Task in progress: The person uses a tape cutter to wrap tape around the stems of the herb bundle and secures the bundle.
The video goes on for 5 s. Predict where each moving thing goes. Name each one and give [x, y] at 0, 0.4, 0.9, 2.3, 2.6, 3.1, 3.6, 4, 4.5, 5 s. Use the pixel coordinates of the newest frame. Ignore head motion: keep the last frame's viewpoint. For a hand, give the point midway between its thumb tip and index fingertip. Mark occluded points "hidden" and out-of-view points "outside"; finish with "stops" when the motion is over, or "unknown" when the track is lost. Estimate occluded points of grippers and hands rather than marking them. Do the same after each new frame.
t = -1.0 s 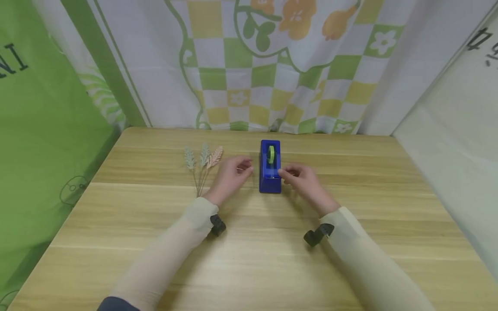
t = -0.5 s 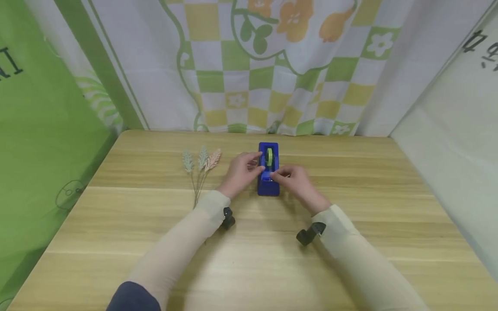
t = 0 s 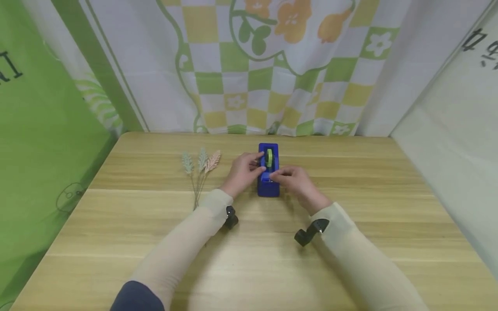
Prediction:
strip of clear tape: [269, 175] [270, 170] [270, 170] [271, 175] [272, 176] [272, 179] [272, 183] [272, 186] [272, 189] [273, 192]
right hand: [273, 176] [275, 173] [273, 173] [275, 182] [275, 184] [275, 189] [276, 195] [274, 200] [276, 202] [276, 208]

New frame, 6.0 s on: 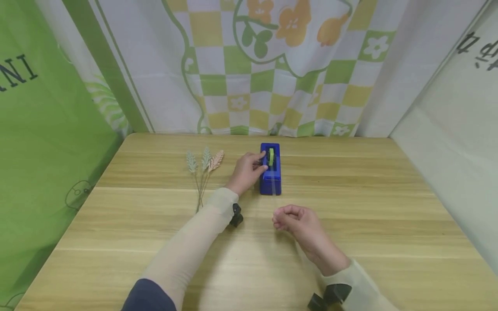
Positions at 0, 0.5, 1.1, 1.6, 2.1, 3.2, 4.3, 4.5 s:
bundle of green and pink herb sprigs: [202, 183] [202, 183] [202, 183] [202, 183] [206, 180] [206, 180] [218, 163] [219, 169]

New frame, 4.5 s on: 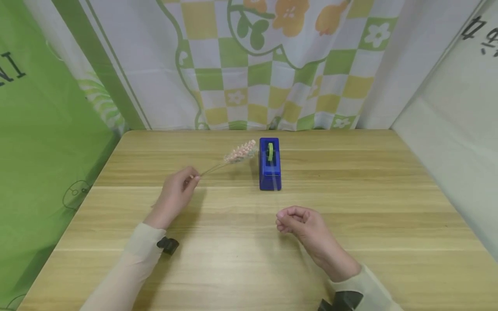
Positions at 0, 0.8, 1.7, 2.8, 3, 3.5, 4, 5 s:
bundle of green and pink herb sprigs: [214, 168] [223, 194] [247, 201] [279, 202] [283, 202] [287, 203] stops
left hand: [204, 178] [205, 200] [228, 205] [263, 207] [267, 207] [270, 208] [272, 208] [275, 207]

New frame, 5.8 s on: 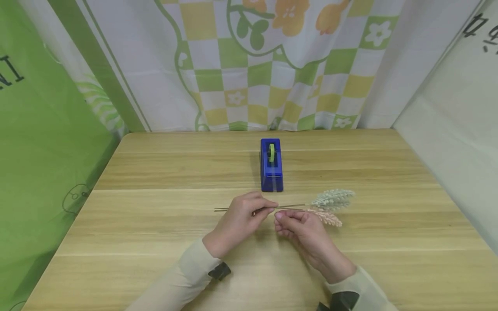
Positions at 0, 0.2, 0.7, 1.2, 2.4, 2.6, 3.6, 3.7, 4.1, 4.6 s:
right hand: [278, 216] [278, 216] [279, 215] [278, 218] [283, 206] [283, 205] [279, 207] [279, 207] [281, 207] [283, 210]

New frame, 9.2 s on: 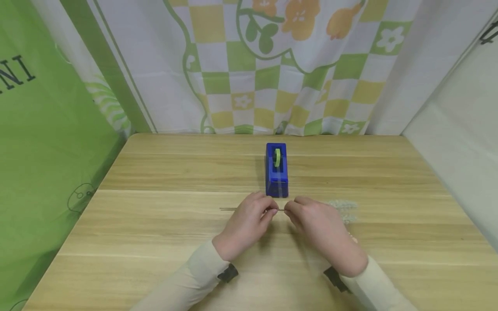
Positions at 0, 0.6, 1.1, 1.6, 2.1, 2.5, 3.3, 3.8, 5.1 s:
bundle of green and pink herb sprigs: [298, 212] [298, 209] [299, 208] [298, 208] [298, 207] [298, 206] [298, 204] stops
right hand: [291, 213] [290, 210] [290, 210] [291, 209] [292, 208] [291, 208] [290, 205] stops

